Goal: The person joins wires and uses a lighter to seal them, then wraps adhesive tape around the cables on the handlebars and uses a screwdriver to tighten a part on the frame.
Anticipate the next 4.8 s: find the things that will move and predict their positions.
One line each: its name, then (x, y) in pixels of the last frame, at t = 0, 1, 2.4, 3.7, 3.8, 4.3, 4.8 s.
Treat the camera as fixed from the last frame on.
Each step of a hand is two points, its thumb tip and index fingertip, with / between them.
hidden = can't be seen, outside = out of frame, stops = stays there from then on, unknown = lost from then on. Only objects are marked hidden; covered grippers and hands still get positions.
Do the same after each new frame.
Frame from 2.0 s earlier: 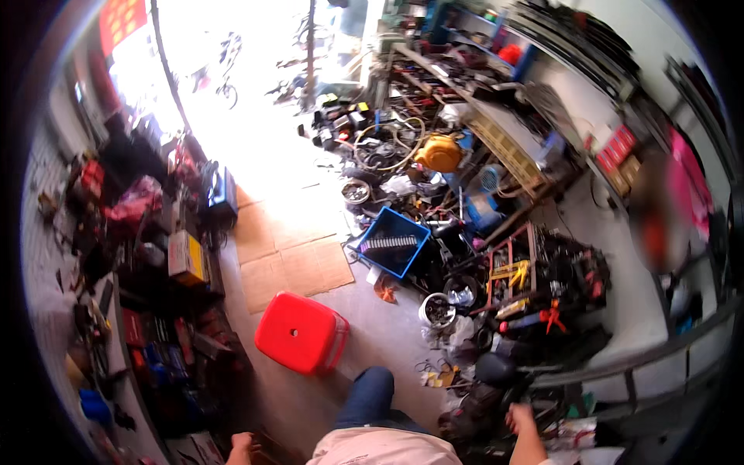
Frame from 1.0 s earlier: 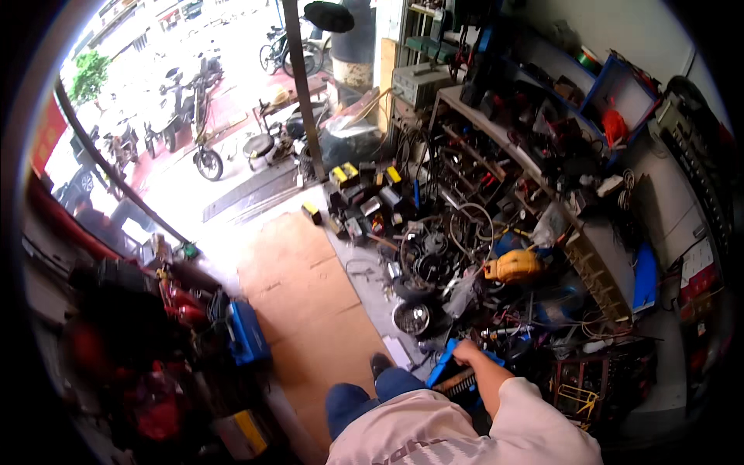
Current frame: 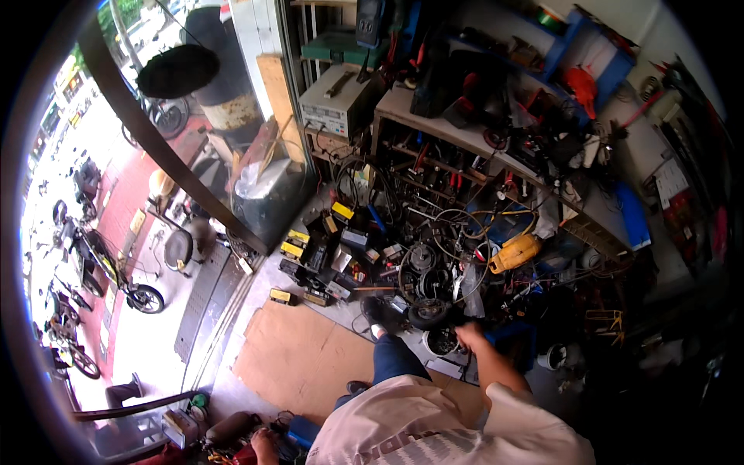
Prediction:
roll of black electrical tape: hidden hidden (104, 294) (90, 290) (91, 285) (102, 264) (92, 245)
small lighter with metal top: hidden hidden (105, 281) hidden hidden (109, 233) (99, 224)
left hand: (264, 428)/(266, 426) (312, 423)/(315, 424) (108, 305)/(107, 302) (89, 287)/(90, 286) (89, 282)/(91, 279) (101, 263)/(103, 261) (92, 241)/(94, 243)
right hand: (453, 328)/(457, 340) (433, 142)/(441, 138) (106, 302)/(100, 285) (147, 228)/(150, 230) (137, 230)/(140, 231) (107, 235)/(109, 236) (98, 227)/(97, 228)

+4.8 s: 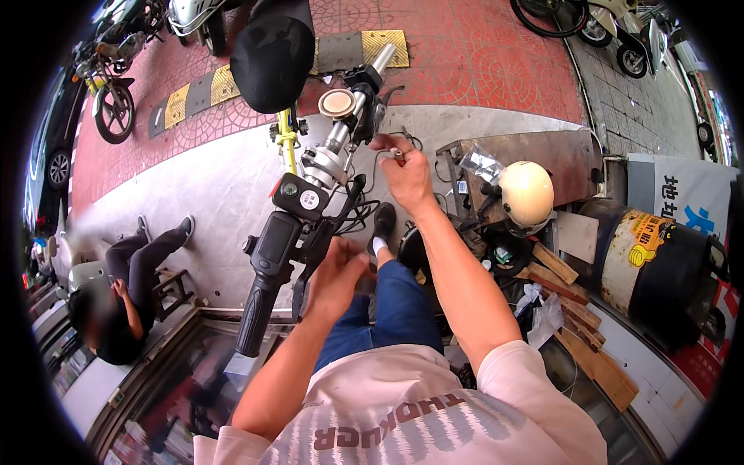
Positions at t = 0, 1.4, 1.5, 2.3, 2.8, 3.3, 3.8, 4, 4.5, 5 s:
small lighter with metal top: (396, 155) hidden hidden (342, 221) (342, 217) (342, 218) (345, 216) (343, 212) (338, 204) (336, 207)
thin black electrical cable: hidden (310, 251) (314, 248) (328, 226) (333, 227) (334, 230) (335, 227) (334, 223) (328, 216) (327, 217)
left hand: (364, 257)/(363, 252) (306, 268)/(297, 256) (312, 263)/(302, 252) (330, 242)/(325, 240) (332, 240)/(329, 239) (334, 239)/(331, 237) (335, 236)/(331, 235) (334, 234)/(329, 231) (329, 227)/(327, 231) (328, 228)/(327, 230)
right hand: (387, 158)/(378, 143) (461, 202)/(426, 188) (455, 151)/(411, 132) (339, 230)/(335, 220) (340, 223)/(329, 213) (341, 224)/(332, 214) (345, 225)/(333, 209) (343, 222)/(332, 204) (341, 212)/(331, 202) (339, 215)/(328, 205)

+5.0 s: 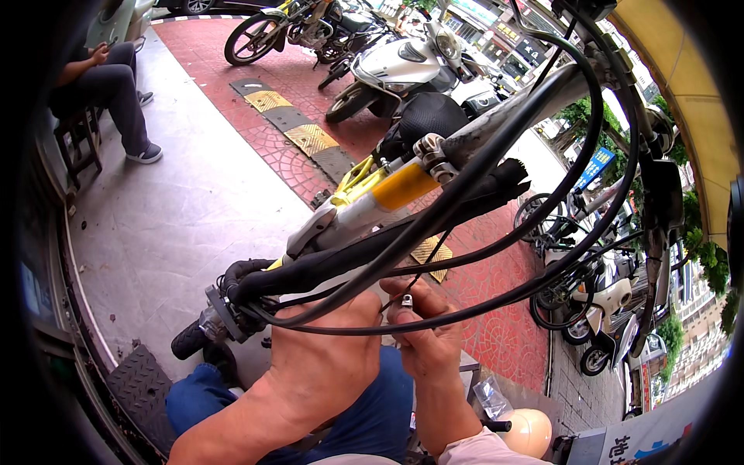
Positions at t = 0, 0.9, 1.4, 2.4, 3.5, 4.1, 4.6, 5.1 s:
small lighter with metal top: (407, 302) (409, 298) (412, 299) (399, 306) (392, 304) (396, 302) (407, 299) (385, 329)
left hand: (368, 318)/(368, 319) (365, 319)/(365, 318) (365, 318)/(364, 318) (365, 310)/(362, 310) (366, 311)/(362, 310) (363, 313)/(362, 312) (367, 314)/(360, 313) (353, 320)/(358, 316)
right hand: (395, 320)/(399, 287) (403, 315)/(401, 274) (403, 315)/(406, 270) (390, 316)/(388, 270) (387, 317)/(386, 271) (389, 314)/(389, 268) (398, 312)/(398, 266) (381, 341)/(373, 275)

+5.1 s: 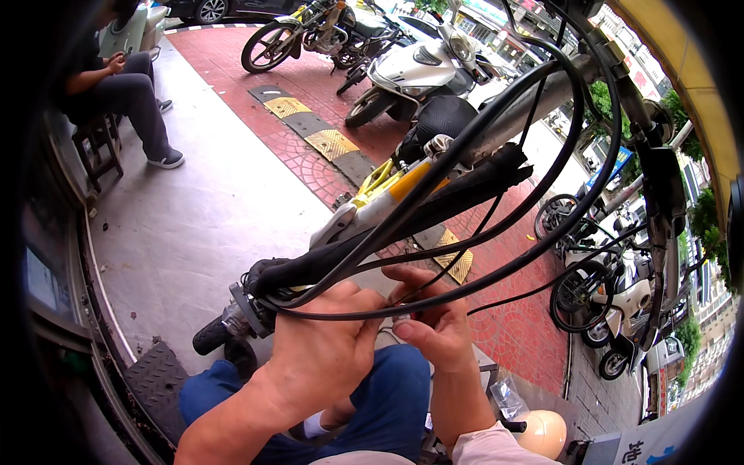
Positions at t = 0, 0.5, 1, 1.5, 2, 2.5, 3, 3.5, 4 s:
small lighter with metal top: (402, 321) (402, 312) (405, 308) (403, 308) (416, 314) (417, 308) (426, 302) (407, 285) (451, 293)
thin black electrical cable: (407, 298) (402, 301) (403, 301) (404, 299) (421, 300) (419, 294) (412, 296) (379, 286) (401, 297)
left hand: (371, 312)/(376, 308) (371, 317)/(378, 313) (371, 315)/(376, 315) (373, 315)/(377, 315) (384, 322)/(390, 315) (380, 321)/(383, 318) (381, 320)/(377, 320) (357, 325)/(359, 316) (373, 323)/(371, 313)
right hand: (397, 332)/(391, 269) (396, 328)/(391, 269) (398, 325)/(393, 273) (396, 322)/(386, 288) (403, 323)/(398, 285) (405, 315)/(400, 276) (413, 317)/(408, 274) (373, 295)/(378, 283) (422, 297)/(409, 273)

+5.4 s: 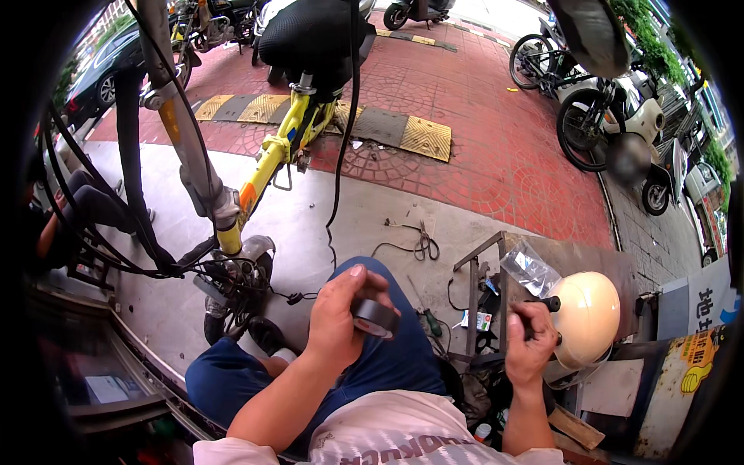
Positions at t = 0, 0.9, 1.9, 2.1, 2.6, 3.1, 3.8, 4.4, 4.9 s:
roll of black electrical tape: (375, 319) (314, 332) (301, 312) (299, 297) (304, 268) (249, 186) (264, 177) (263, 187) (259, 184)
thin black electrical cable: (214, 215) (214, 215) (214, 215) (214, 215) (214, 215) (231, 187) (240, 155) (239, 168) (237, 181)
left hand: (355, 266)/(380, 287) (306, 258)/(336, 293) (277, 238)/(312, 275) (267, 235)/(305, 266) (261, 247)/(281, 246) (212, 188)/(226, 181) (236, 163)/(247, 185) (241, 179)/(240, 174) (247, 199)/(239, 201)
right hand: (509, 320)/(511, 309) (344, 320)/(320, 314) (335, 323)/(319, 317) (333, 310)/(317, 285) (317, 288)/(315, 263) (253, 187)/(279, 184) (255, 172)/(286, 177) (259, 184)/(294, 185) (262, 197)/(295, 180)

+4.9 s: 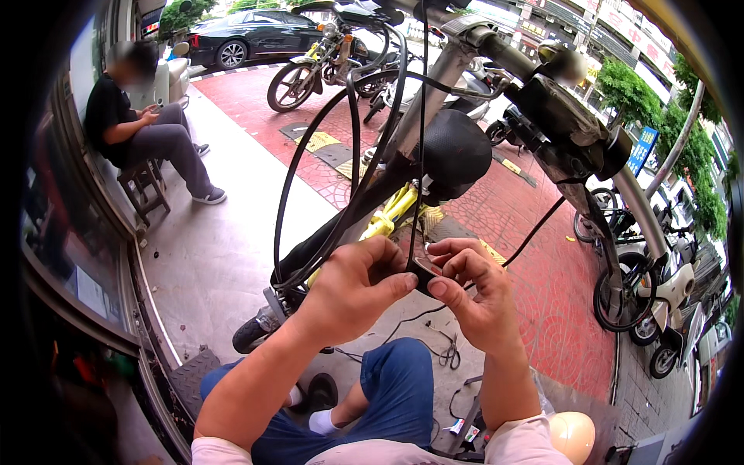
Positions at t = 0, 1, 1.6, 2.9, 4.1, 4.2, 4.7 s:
roll of black electrical tape: (423, 276) (394, 239) (394, 224) (410, 290) (378, 237) (364, 237) (373, 291)
thin black electrical cable: (409, 265) (426, 234) (434, 243) (422, 234) (415, 254) (409, 258) (414, 254)
left hand: (411, 281)/(398, 276) (406, 264)/(403, 230) (398, 232)/(401, 212) (414, 309)/(396, 256) (370, 232)/(384, 231) (345, 228)/(371, 232) (370, 335)/(371, 245)
right hand: (429, 287)/(443, 283) (415, 251)/(419, 249) (429, 252)/(425, 249) (412, 236)/(419, 237) (406, 263)/(419, 260) (403, 264)/(416, 263) (410, 248)/(416, 245)

